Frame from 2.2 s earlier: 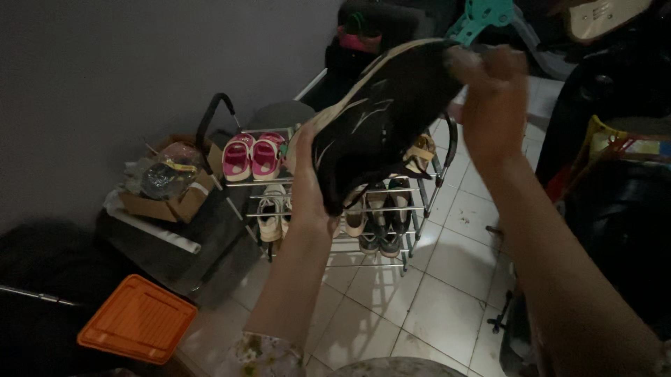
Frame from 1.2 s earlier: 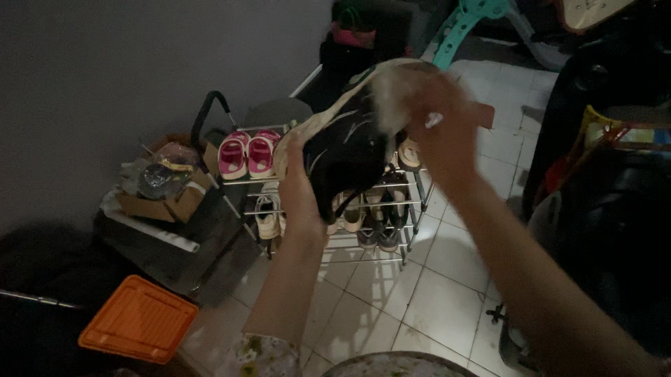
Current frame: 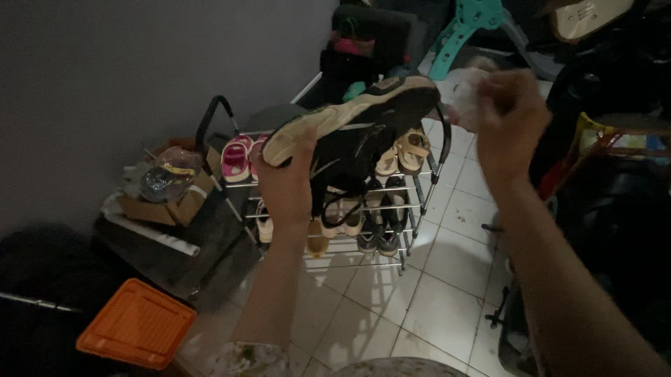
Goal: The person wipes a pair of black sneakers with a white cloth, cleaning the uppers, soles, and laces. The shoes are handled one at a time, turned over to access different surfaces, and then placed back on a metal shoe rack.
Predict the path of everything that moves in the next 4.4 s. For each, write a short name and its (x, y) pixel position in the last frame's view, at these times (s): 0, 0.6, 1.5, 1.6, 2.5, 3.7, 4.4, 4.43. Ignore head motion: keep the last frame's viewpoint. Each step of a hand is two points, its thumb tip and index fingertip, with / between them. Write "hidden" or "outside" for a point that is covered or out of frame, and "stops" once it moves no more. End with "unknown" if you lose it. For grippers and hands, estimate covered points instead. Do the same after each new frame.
black sneaker with cream sole: (351, 136) (356, 118) (356, 106) (349, 114) (344, 92) (359, 135) (345, 102) (346, 102)
white cloth: (464, 94) (476, 114) (494, 74) (481, 67) (355, 100) (366, 109) (428, 128) (422, 128)
left hand: (307, 137)/(269, 137) (290, 127)/(255, 138) (275, 139)/(317, 128) (272, 143)/(311, 130) (288, 117)/(309, 114) (316, 137)/(276, 154) (280, 144)/(327, 140) (281, 145)/(330, 144)
right hand: (475, 95)/(478, 86) (488, 105)/(487, 101) (506, 73)/(508, 72) (486, 70)/(494, 74) (381, 103)/(377, 100) (380, 110)/(375, 106) (436, 116)/(421, 104) (430, 118)/(415, 106)

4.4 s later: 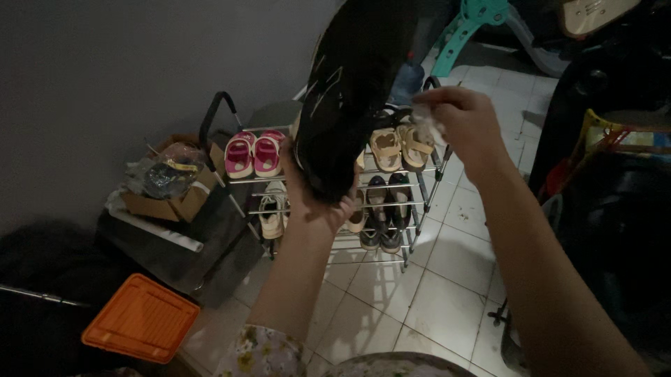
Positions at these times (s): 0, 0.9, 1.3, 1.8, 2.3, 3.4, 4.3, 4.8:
black sneaker with cream sole: (348, 94) (336, 99) (326, 111) (355, 130) (372, 160) (387, 179) (353, 159) (353, 161)
white cloth: (426, 121) (408, 110) (415, 118) (424, 103) (433, 89) (370, 94) (374, 92) (363, 91)
left hand: (282, 138)/(332, 137) (283, 114)/(296, 109) (257, 107)/(313, 85) (295, 128)/(323, 121) (338, 132)/(331, 131) (344, 133)/(368, 129) (295, 143)/(323, 124) (324, 123)/(372, 115)
right hand: (433, 111)/(418, 98) (406, 153)/(398, 105) (390, 143)/(393, 118) (407, 163)/(394, 145) (446, 93)/(454, 57) (384, 107)/(376, 93) (391, 116)/(382, 97) (383, 101)/(372, 87)

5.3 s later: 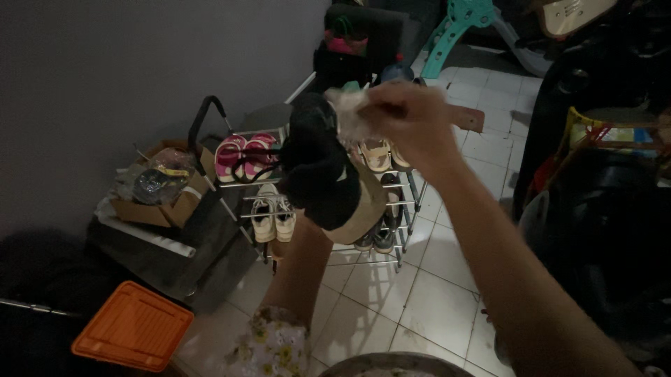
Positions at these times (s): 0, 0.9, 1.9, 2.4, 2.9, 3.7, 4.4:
black sneaker with cream sole: (327, 168) (262, 106) (272, 130) (303, 142) (252, 135) (264, 145) (314, 154)
white cloth: (349, 113) (431, 98) (431, 88) (379, 165) (394, 127) (362, 117) (325, 133)
left hand: (297, 166)/(340, 156) (192, 137)/(222, 95) (199, 148)/(242, 104) (232, 123)/(258, 109) (197, 121)/(197, 131) (218, 121)/(218, 145) (273, 108)/(269, 118)
right hand: (364, 120)/(355, 109) (443, 99)/(434, 84) (440, 95)/(442, 62) (384, 163)/(371, 162) (408, 133)/(395, 107) (377, 124)/(369, 102) (356, 129)/(340, 110)

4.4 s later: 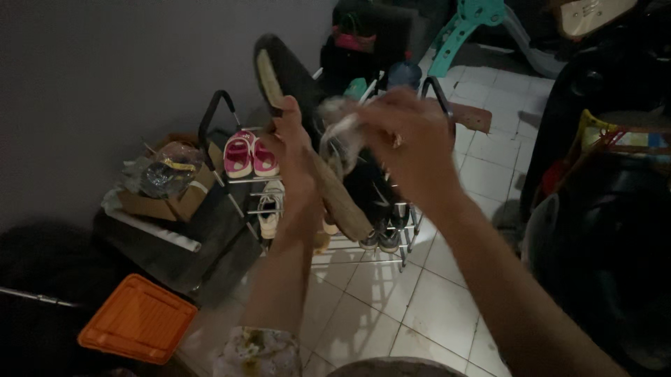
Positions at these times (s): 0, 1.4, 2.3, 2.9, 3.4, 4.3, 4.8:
black sneaker with cream sole: (325, 152) (376, 178) (369, 203) (362, 184) (346, 180) (313, 161) (374, 175)
white cloth: (339, 131) (367, 113) (359, 134) (372, 101) (342, 143) (340, 216) (362, 112)
left hand: (287, 105)/(282, 115) (334, 131)/(359, 125) (321, 151)/(346, 148) (307, 144)/(341, 139) (288, 134)/(330, 129) (273, 129)/(278, 135) (342, 122)/(352, 116)
right hand: (369, 127)/(355, 109) (392, 94)/(378, 85) (372, 130)/(364, 120) (388, 108)/(385, 94) (374, 136)/(356, 131) (348, 201)/(342, 197) (378, 118)/(372, 108)

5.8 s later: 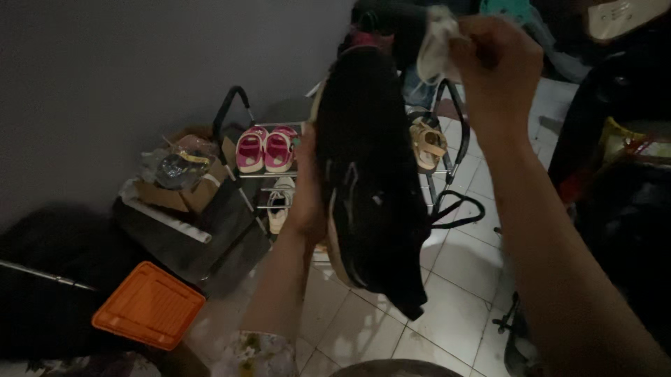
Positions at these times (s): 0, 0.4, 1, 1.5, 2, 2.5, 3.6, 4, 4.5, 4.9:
black sneaker with cream sole: (369, 178) (341, 186) (330, 169) (322, 159) (304, 157) (328, 183) (524, 289) (597, 346) (537, 316) (476, 299)
white cloth: (437, 44) (348, 117) (357, 144) (424, 127) (421, 153) (406, 187) (547, 237) (645, 304) hidden hidden
left hand: (306, 131)/(346, 124) (285, 147)/(327, 140) (281, 154)/(331, 140) (254, 149)/(279, 155) (242, 136)/(252, 154) (269, 147)/(285, 161) (549, 316)/(525, 229) outside/(598, 323) (560, 329)/(544, 297) (493, 309)/(481, 271)
right hand: (456, 44)/(459, 42) (373, 140)/(358, 129) (370, 167)/(353, 158) (433, 138)/(429, 128) (433, 148)/(414, 145) (407, 167)/(385, 170) (523, 255)/(533, 255) (610, 316)/(619, 315) outside outside

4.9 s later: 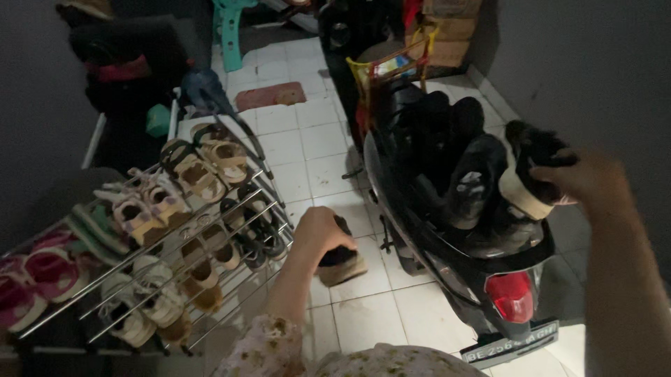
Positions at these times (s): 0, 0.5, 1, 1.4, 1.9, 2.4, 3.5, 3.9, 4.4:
black sneaker with cream sole: (340, 251) (315, 176) (212, 232) (205, 236) (228, 249) (235, 232) (235, 276) (217, 261) (228, 243)
black sneaker with cream sole: (533, 170) (380, 180) (336, 171) (311, 182) (270, 219) (314, 187) (318, 222) (337, 176) (282, 210)
left hand: (353, 250)/(331, 226) (316, 189)/(300, 182) (225, 228)/(205, 216) (225, 245)/(211, 228) (235, 239)/(215, 225) (253, 223)/(235, 211) (196, 266)/(216, 271) (182, 255)/(203, 265) (197, 230)/(210, 239)
right hand: (530, 174)/(548, 168) (384, 164)/(398, 159) (343, 172)/(351, 154) (309, 195)/(314, 182) (277, 212)/(284, 199) (308, 200)/(312, 188) (339, 177)/(345, 191) (349, 131)/(353, 140) (297, 157)/(302, 164)

